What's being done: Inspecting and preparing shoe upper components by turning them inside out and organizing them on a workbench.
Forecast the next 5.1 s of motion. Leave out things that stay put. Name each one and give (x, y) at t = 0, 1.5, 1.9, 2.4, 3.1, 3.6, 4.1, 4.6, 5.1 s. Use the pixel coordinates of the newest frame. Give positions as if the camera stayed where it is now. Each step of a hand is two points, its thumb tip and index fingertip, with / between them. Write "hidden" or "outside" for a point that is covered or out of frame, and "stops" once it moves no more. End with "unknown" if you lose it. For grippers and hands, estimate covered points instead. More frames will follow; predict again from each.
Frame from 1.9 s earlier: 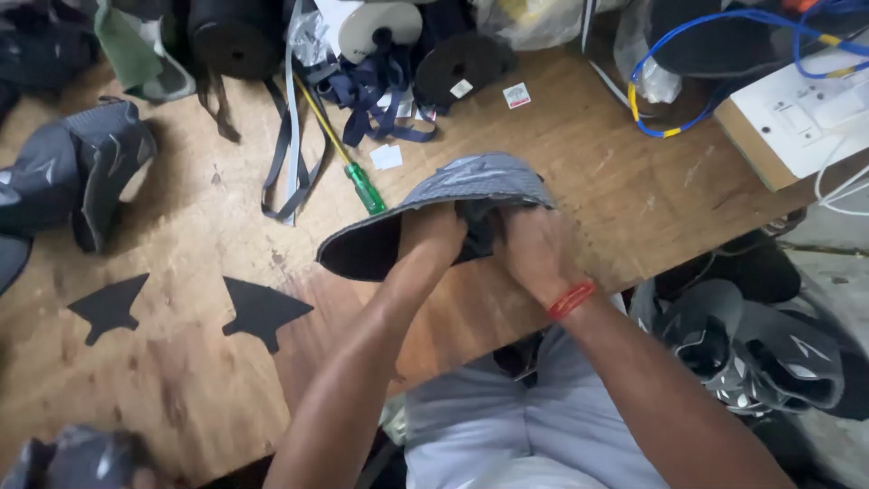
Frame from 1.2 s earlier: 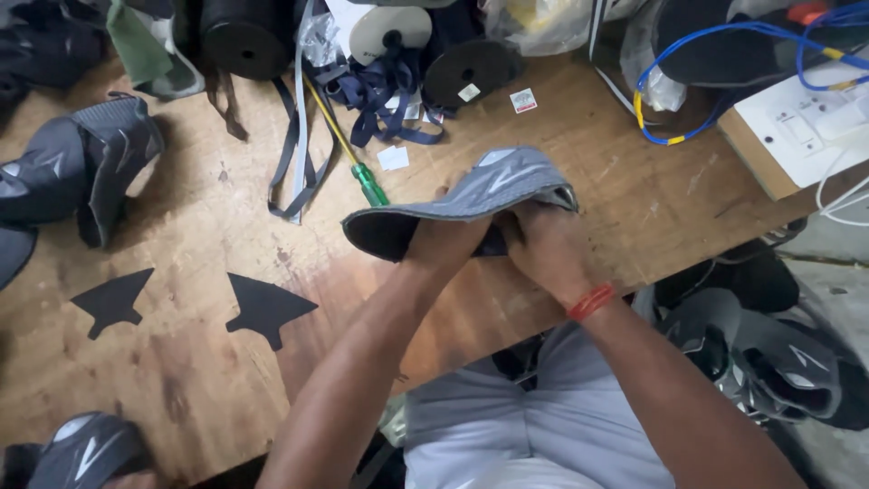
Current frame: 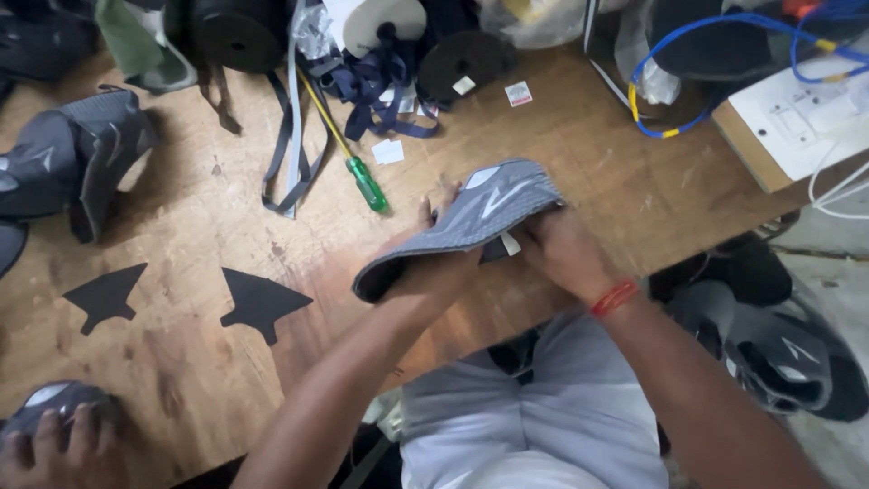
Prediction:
gray shoe upper with white logo: (468, 217) (493, 227) (505, 222) (502, 212) (507, 212) (506, 210) (494, 206) (568, 178) (584, 202)
left hand: (484, 244)/(492, 207) (496, 238)/(499, 199) (486, 245)/(492, 214) (489, 250)/(494, 216) (513, 266)/(515, 230) (542, 298)/(540, 256) (536, 262)/(532, 222) (501, 220)/(524, 191) (521, 228)/(516, 196)
right hand: (514, 235)/(516, 225) (547, 266)/(535, 234) (532, 272)/(544, 237) (521, 284)/(523, 231) (537, 238)/(531, 217) (543, 247)/(524, 225) (562, 187)/(542, 153) (518, 244)/(506, 207) (554, 219)/(533, 200)

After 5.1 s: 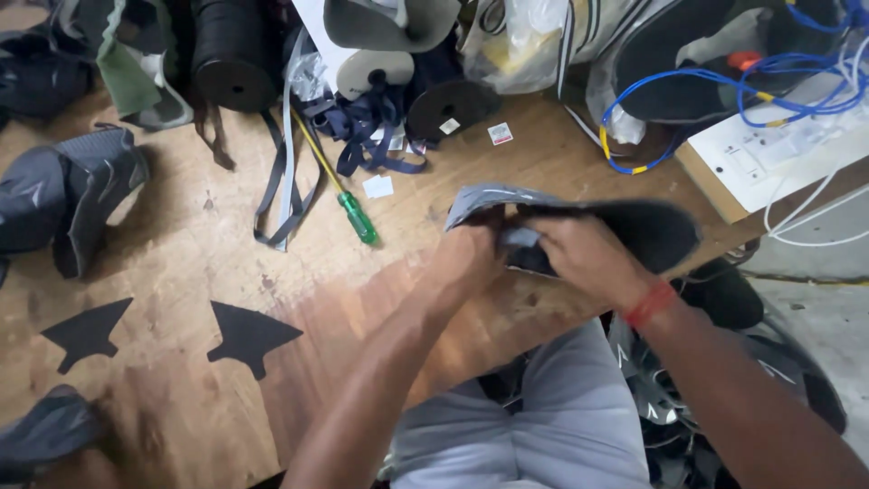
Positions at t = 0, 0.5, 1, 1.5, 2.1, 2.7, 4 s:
gray shoe upper with white logo: (570, 220) (564, 216) (572, 198) (566, 214) (575, 223) (575, 234) (584, 247)
left hand: (511, 245)/(506, 215) (509, 244)/(504, 231) (515, 232)/(513, 236) (537, 268)/(525, 271) (526, 307)/(528, 267) (585, 321)/(557, 246) (507, 262)/(504, 198)
right hand: (542, 236)/(522, 218) (520, 241)/(536, 212) (539, 219)/(535, 198) (552, 232)/(537, 214) (570, 260)/(554, 223) (558, 298)/(551, 268) (520, 312)/(507, 272)

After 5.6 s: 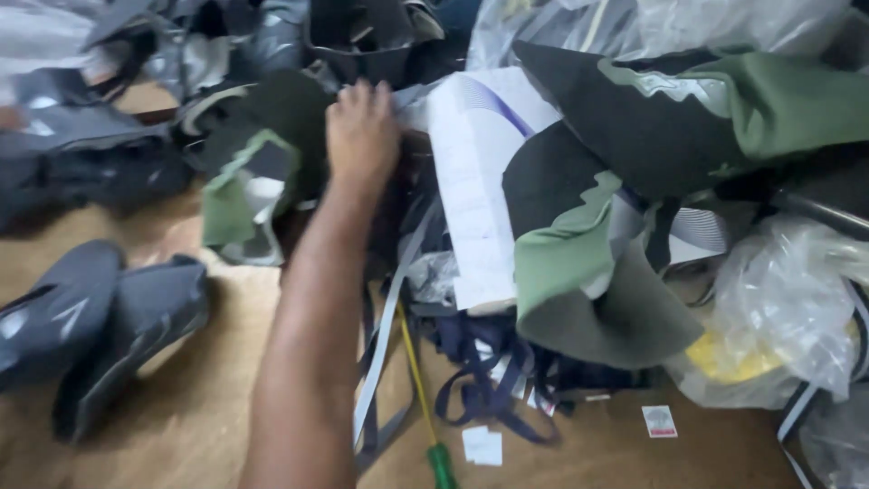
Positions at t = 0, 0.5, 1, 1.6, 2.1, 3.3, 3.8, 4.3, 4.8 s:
gray shoe upper with white logo: hidden (364, 126) (618, 480) outside (596, 372) (609, 333) (610, 349) (603, 315) (616, 329)
left hand: (383, 121)/(371, 101) (286, 179)/(301, 131) outside (550, 412)/(553, 377) outside/(591, 488) (581, 371)/(584, 357) (608, 409)/(606, 385) (613, 400)/(599, 370) (606, 419)/(599, 374)

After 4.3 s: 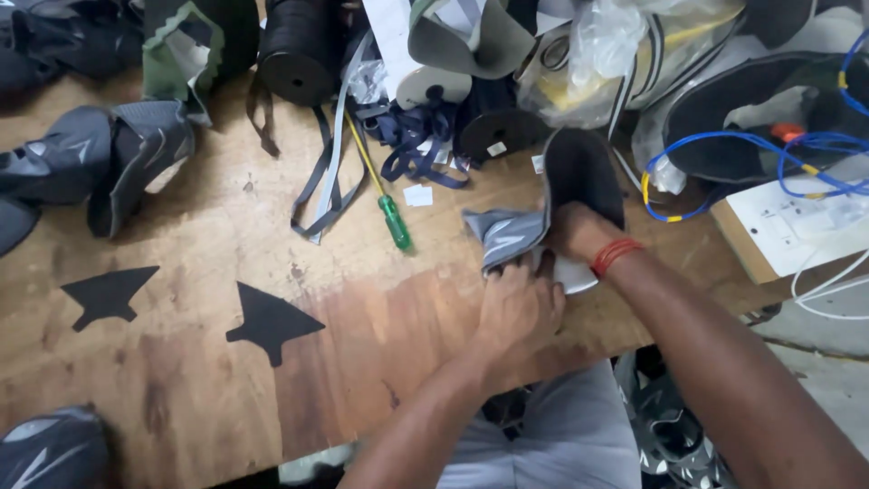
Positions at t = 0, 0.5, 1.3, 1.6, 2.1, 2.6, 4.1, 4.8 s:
gray shoe upper with white logo: (546, 217) (557, 225) (558, 236) (582, 243) (552, 243) (552, 232) (568, 251) (490, 250)
left hand: (559, 287)/(546, 265) (554, 302)/(545, 265) (538, 294)/(538, 277) (526, 259)/(527, 244) (517, 292)/(533, 279) (541, 288)/(547, 253) (557, 324)/(547, 295) (493, 268)/(502, 249)
right hand: (543, 238)/(547, 238) (555, 268)/(547, 266) (557, 274)/(552, 261) (557, 301)/(550, 279) (564, 298)/(558, 255) (567, 287)/(557, 267) (585, 299)/(578, 271) (536, 282)/(545, 270)

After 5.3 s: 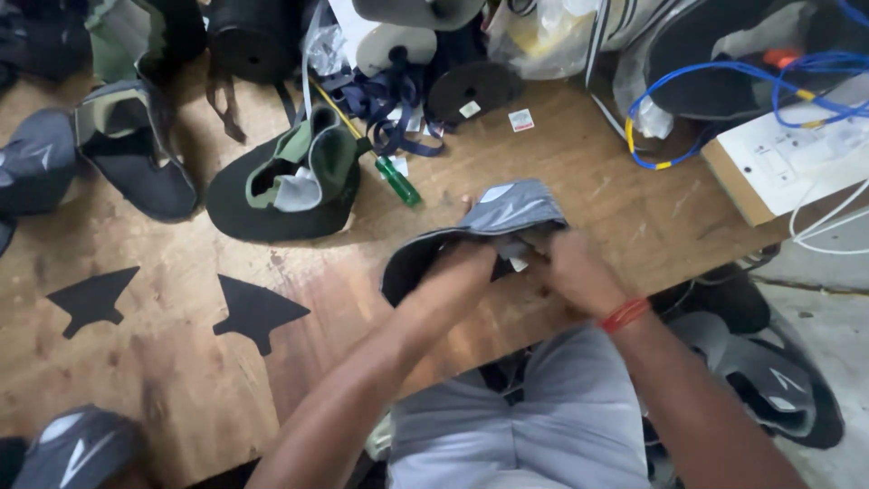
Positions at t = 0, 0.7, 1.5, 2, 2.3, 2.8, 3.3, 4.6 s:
gray shoe upper with white logo: (475, 231) (509, 217) (519, 222) (531, 227) (527, 230) (530, 227) (535, 206) (529, 218)
left hand: (482, 266)/(491, 253) (532, 229)/(524, 206) (522, 224)/(529, 208) (514, 246)/(523, 213) (514, 262)/(524, 225) (510, 266)/(514, 232) (522, 285)/(528, 258) (495, 230)/(497, 202)
right hand: (528, 253)/(527, 236) (572, 234)/(574, 234) (577, 273)/(567, 250) (576, 285)/(568, 257) (540, 307)/(545, 250) (565, 281)/(561, 268) (522, 247)/(522, 223) (509, 265)/(498, 244)

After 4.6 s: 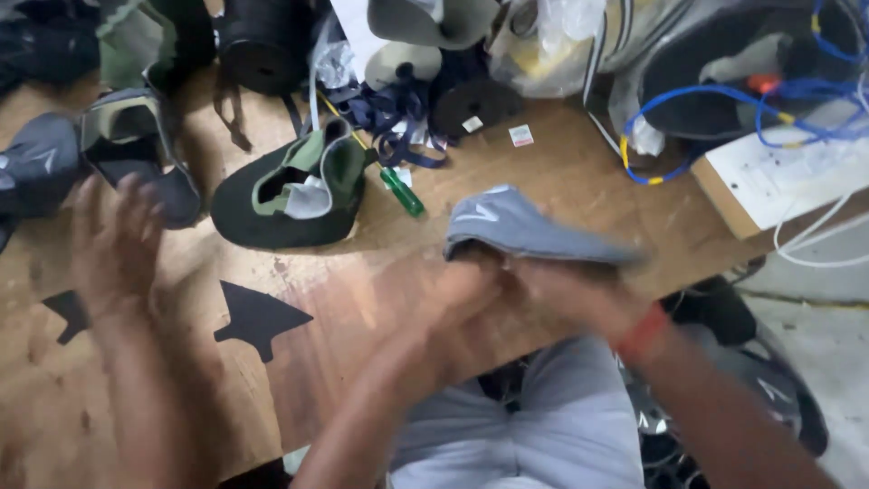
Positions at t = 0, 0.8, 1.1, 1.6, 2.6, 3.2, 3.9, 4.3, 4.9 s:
gray shoe upper with white logo: (530, 234) (556, 228) (556, 226) (558, 213) (569, 216) (565, 248) (577, 238) (573, 238) (681, 260)
left hand: (497, 244)/(498, 217) (502, 246)/(505, 228) (508, 253)/(520, 238) (502, 256)/(508, 231) (523, 262)/(526, 242) (536, 307)/(538, 262) (557, 332)/(559, 267) (566, 335)/(537, 278) (594, 288)/(616, 253)
right hand: (511, 279)/(499, 258) (527, 252)/(525, 225) (525, 242)/(526, 216) (538, 229)/(521, 209) (563, 247)/(534, 228) (568, 272)/(548, 242) (565, 257)/(556, 231) (541, 268)/(536, 241) (513, 383)/(495, 370)

